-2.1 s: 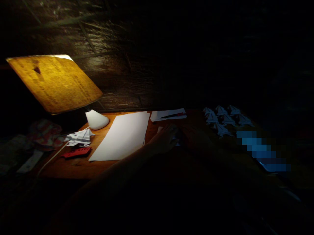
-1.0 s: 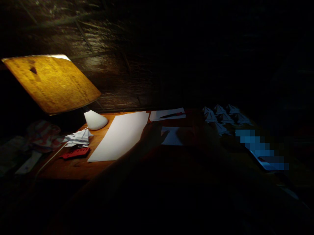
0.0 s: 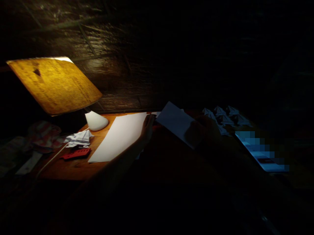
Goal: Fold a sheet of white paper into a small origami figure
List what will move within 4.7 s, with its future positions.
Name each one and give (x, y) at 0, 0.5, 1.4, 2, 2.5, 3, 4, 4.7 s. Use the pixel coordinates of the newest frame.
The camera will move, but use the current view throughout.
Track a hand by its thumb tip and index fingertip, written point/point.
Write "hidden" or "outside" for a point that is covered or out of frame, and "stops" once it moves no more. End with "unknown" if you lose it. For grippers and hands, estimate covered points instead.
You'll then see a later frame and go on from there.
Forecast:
small folded white paper sheet: (178, 123) (178, 121) (176, 123) (176, 125) (177, 123) (177, 124) (180, 130) (177, 128)
left hand: (155, 115)/(157, 117) (169, 126)/(170, 128) (173, 120)/(171, 123) (171, 122)/(171, 126) (171, 123)/(171, 125) (170, 123)/(172, 121) (175, 128)/(174, 122) (168, 120)/(170, 120)

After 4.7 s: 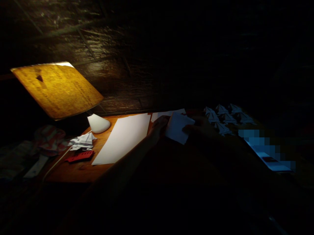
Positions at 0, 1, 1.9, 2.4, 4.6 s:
small folded white paper sheet: (179, 128) (174, 134) (176, 133) (178, 131) (179, 132)
left hand: (169, 120)/(171, 120) (172, 122)/(170, 124) (169, 120)/(168, 123) (168, 118)/(167, 122) (172, 122)/(168, 129)
right hand: (185, 128)/(184, 124) (182, 124)/(179, 126) (185, 122)/(183, 125) (187, 120)/(185, 123) (186, 118)/(187, 126)

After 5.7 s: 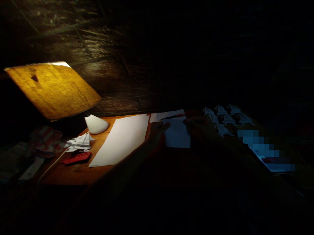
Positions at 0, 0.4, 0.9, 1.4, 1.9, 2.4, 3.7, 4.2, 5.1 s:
small folded white paper sheet: (177, 133) (177, 134) (177, 135) (179, 142) (177, 140) (178, 140) (177, 135) (178, 135) (181, 133)
left hand: (171, 123)/(167, 131) (171, 123)/(166, 131) (171, 123)/(169, 130) (177, 130)/(173, 135) (176, 128)/(173, 132) (175, 128)/(174, 131) (173, 124)/(172, 129) (174, 124)/(171, 130) (175, 125)/(174, 130)
right hand: (185, 121)/(185, 125) (185, 120)/(187, 127) (185, 121)/(188, 129) (182, 127)/(181, 131) (181, 127)/(182, 131) (181, 126)/(184, 132) (184, 120)/(187, 127) (186, 120)/(188, 127) (187, 119)/(190, 126)

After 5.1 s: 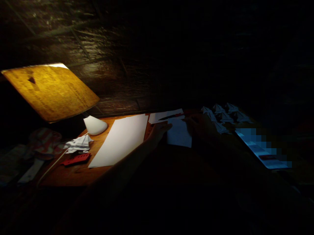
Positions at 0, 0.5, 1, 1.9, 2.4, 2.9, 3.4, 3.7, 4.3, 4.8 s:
small folded white paper sheet: (179, 133) (179, 131) (181, 150) (178, 136) (177, 135) (177, 134) (174, 121) (173, 121) (179, 134) (175, 132)
left hand: (173, 124)/(173, 130) (174, 125)/(174, 130) (178, 140)/(169, 143) (172, 123)/(169, 129) (170, 121)/(168, 128) (167, 119)/(167, 125) (169, 121)/(167, 125) (170, 122)/(168, 125) (179, 137)/(181, 125) (178, 139)/(181, 130)
right hand: (185, 118)/(188, 125) (186, 117)/(189, 123) (179, 130)/(179, 135) (182, 120)/(187, 127) (182, 119)/(186, 126) (183, 118)/(186, 124) (180, 124)/(183, 127) (182, 122)/(183, 123) (184, 131)/(182, 126) (183, 132)/(179, 129)

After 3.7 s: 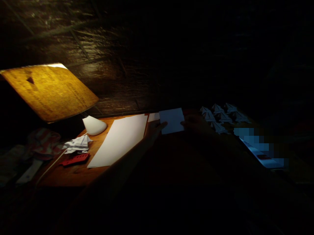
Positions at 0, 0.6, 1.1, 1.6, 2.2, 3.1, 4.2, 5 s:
small folded white paper sheet: (172, 121) (178, 134) (174, 133) (174, 133) (173, 132) (172, 132) (174, 135) (176, 136)
left hand: (169, 122)/(167, 125) (178, 137)/(180, 125) (177, 139)/(180, 130) (176, 140)/(180, 129) (176, 140)/(181, 130) (173, 135)/(171, 131) (168, 138)/(164, 129) (168, 141)/(181, 128)
right hand: (181, 122)/(182, 123) (183, 131)/(181, 126) (182, 133)/(178, 129) (183, 135)/(178, 128) (181, 135)/(178, 132) (180, 134)/(179, 131) (183, 139)/(178, 129) (185, 137)/(180, 127)

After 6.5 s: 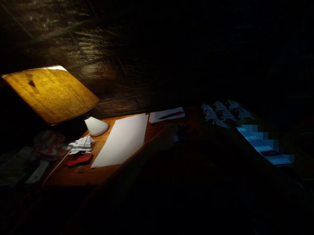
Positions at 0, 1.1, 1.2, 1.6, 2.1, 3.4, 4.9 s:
left hand: (178, 138)/(182, 131) (174, 142)/(180, 126) (174, 142)/(179, 126) (177, 141)/(180, 127) (179, 140)/(179, 127) (172, 137)/(174, 131) (166, 142)/(167, 127)
right hand: (188, 140)/(190, 141) (174, 143)/(177, 125) (173, 143)/(177, 126) (172, 145)/(176, 126) (172, 145)/(177, 127) (172, 136)/(179, 128) (184, 140)/(178, 125)

